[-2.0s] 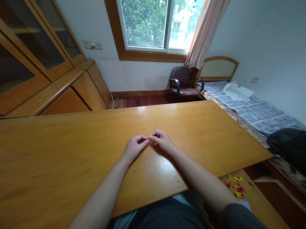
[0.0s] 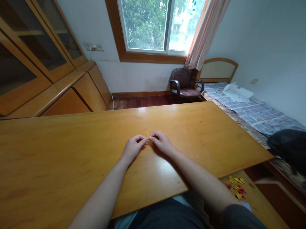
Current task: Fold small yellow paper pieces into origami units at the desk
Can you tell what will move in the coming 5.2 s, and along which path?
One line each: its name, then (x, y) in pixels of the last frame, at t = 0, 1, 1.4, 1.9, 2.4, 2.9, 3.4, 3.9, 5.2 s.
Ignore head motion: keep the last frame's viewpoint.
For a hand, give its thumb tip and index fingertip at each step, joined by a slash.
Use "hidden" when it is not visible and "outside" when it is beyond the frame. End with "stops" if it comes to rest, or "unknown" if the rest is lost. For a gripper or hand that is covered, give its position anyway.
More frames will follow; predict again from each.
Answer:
left hand: (148, 139)/(147, 142) (144, 135)/(144, 140) (145, 139)/(146, 132) (146, 139)/(147, 134) (145, 138)/(146, 136) (146, 140)/(147, 136) (146, 140)/(148, 136) (147, 140)/(149, 137) (148, 141)/(150, 140)

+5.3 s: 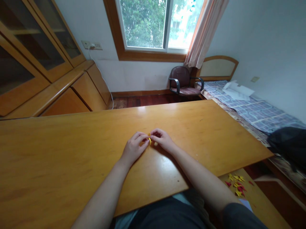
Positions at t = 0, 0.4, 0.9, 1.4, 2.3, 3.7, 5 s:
left hand: (148, 140)/(150, 139) (146, 139)/(147, 139) (147, 138)/(147, 139) (147, 138)/(145, 137) (146, 137)/(143, 134) (147, 138)/(146, 137) (147, 138)/(147, 140)

